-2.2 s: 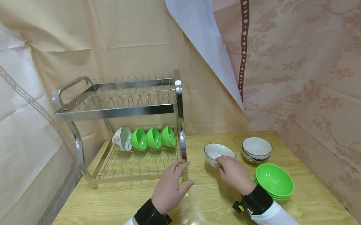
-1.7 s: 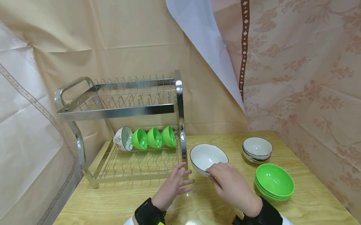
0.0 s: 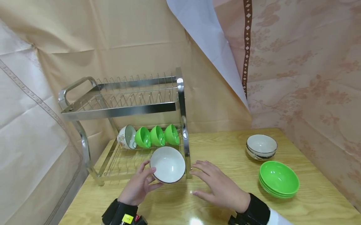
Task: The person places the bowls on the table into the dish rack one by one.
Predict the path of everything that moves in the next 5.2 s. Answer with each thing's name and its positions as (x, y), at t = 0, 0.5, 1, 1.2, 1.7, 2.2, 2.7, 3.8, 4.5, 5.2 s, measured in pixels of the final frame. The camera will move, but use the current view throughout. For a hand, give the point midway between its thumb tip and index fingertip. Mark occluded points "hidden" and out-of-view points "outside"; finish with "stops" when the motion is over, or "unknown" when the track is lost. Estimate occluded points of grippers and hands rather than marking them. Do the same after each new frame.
white floral ceramic bowl: (168, 164) (127, 157) (111, 151) (110, 148) (113, 138) (116, 135) (119, 134) (120, 133) (115, 138) (115, 138)
left hand: (155, 164) (116, 157) (108, 151) (108, 148) (112, 138) (115, 134) (118, 132) (121, 133) (195, 174) (194, 172)
right hand: (192, 182) (173, 188) (170, 194) (170, 192) (167, 188) (160, 188) (162, 187) (165, 189) (210, 183) (254, 164)

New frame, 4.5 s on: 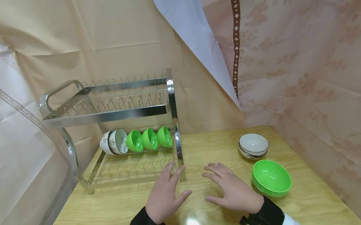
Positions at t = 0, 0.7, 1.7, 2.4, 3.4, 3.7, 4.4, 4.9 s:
green plastic bowl: (272, 176) (272, 176) (264, 172) (218, 165) (183, 188) (175, 176) (151, 158) (158, 156)
left hand: (188, 177) (187, 175) (185, 174) (179, 168) (176, 172) (165, 168) (154, 156) (163, 155)
right hand: (204, 185) (247, 164) (256, 172) (219, 179) (196, 205) (193, 197) (188, 196) (177, 199)

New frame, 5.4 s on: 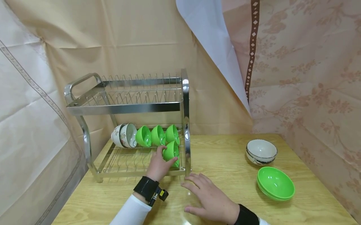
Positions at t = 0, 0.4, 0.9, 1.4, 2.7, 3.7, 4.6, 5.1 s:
green plastic bowl: (276, 182) (276, 182) (276, 182) (276, 182) (263, 185) (264, 183) (212, 170) (205, 176)
left hand: (172, 151) (171, 152) (171, 152) (178, 152) (210, 179) (208, 176) (197, 164) (197, 164)
right hand: (183, 196) (183, 196) (185, 195) (204, 179) (257, 177) (259, 175) (215, 188) (213, 198)

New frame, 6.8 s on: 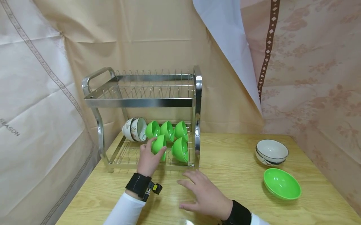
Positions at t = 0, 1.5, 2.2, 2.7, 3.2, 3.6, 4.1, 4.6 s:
green plastic bowl: (282, 184) (282, 184) (282, 184) (282, 184) (282, 184) (284, 179) (276, 177) (247, 171)
left hand: (162, 142) (162, 145) (171, 142) (202, 162) (210, 170) (209, 170) (209, 169) (202, 162)
right hand: (179, 194) (179, 197) (196, 189) (231, 175) (260, 176) (263, 182) (258, 184) (236, 186)

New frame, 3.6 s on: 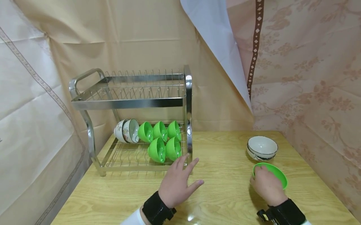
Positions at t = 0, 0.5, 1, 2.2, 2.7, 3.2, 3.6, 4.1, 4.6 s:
green plastic bowl: (272, 174) (266, 172) (236, 168) (198, 170) (165, 144) (134, 138) (136, 143) (140, 150) (141, 150)
left hand: (202, 168) (201, 168) (195, 161) (190, 160) (154, 138) (132, 134) (135, 140) (141, 145) (137, 145)
right hand: (255, 178) (250, 180) (229, 183) (202, 190) (196, 180) (174, 195) (170, 200) stops

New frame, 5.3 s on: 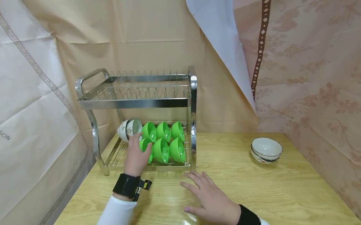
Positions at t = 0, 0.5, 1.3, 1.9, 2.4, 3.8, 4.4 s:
white ceramic bowl with dark rim: (266, 148) (266, 148) (266, 148) (267, 145) (266, 146) (205, 171) (200, 170)
left hand: (148, 138) (199, 164) (201, 166) (199, 164) (199, 164) (194, 162) (188, 163)
right hand: (183, 195) (216, 172) (234, 156) (258, 154) (261, 151) (207, 188) (207, 184)

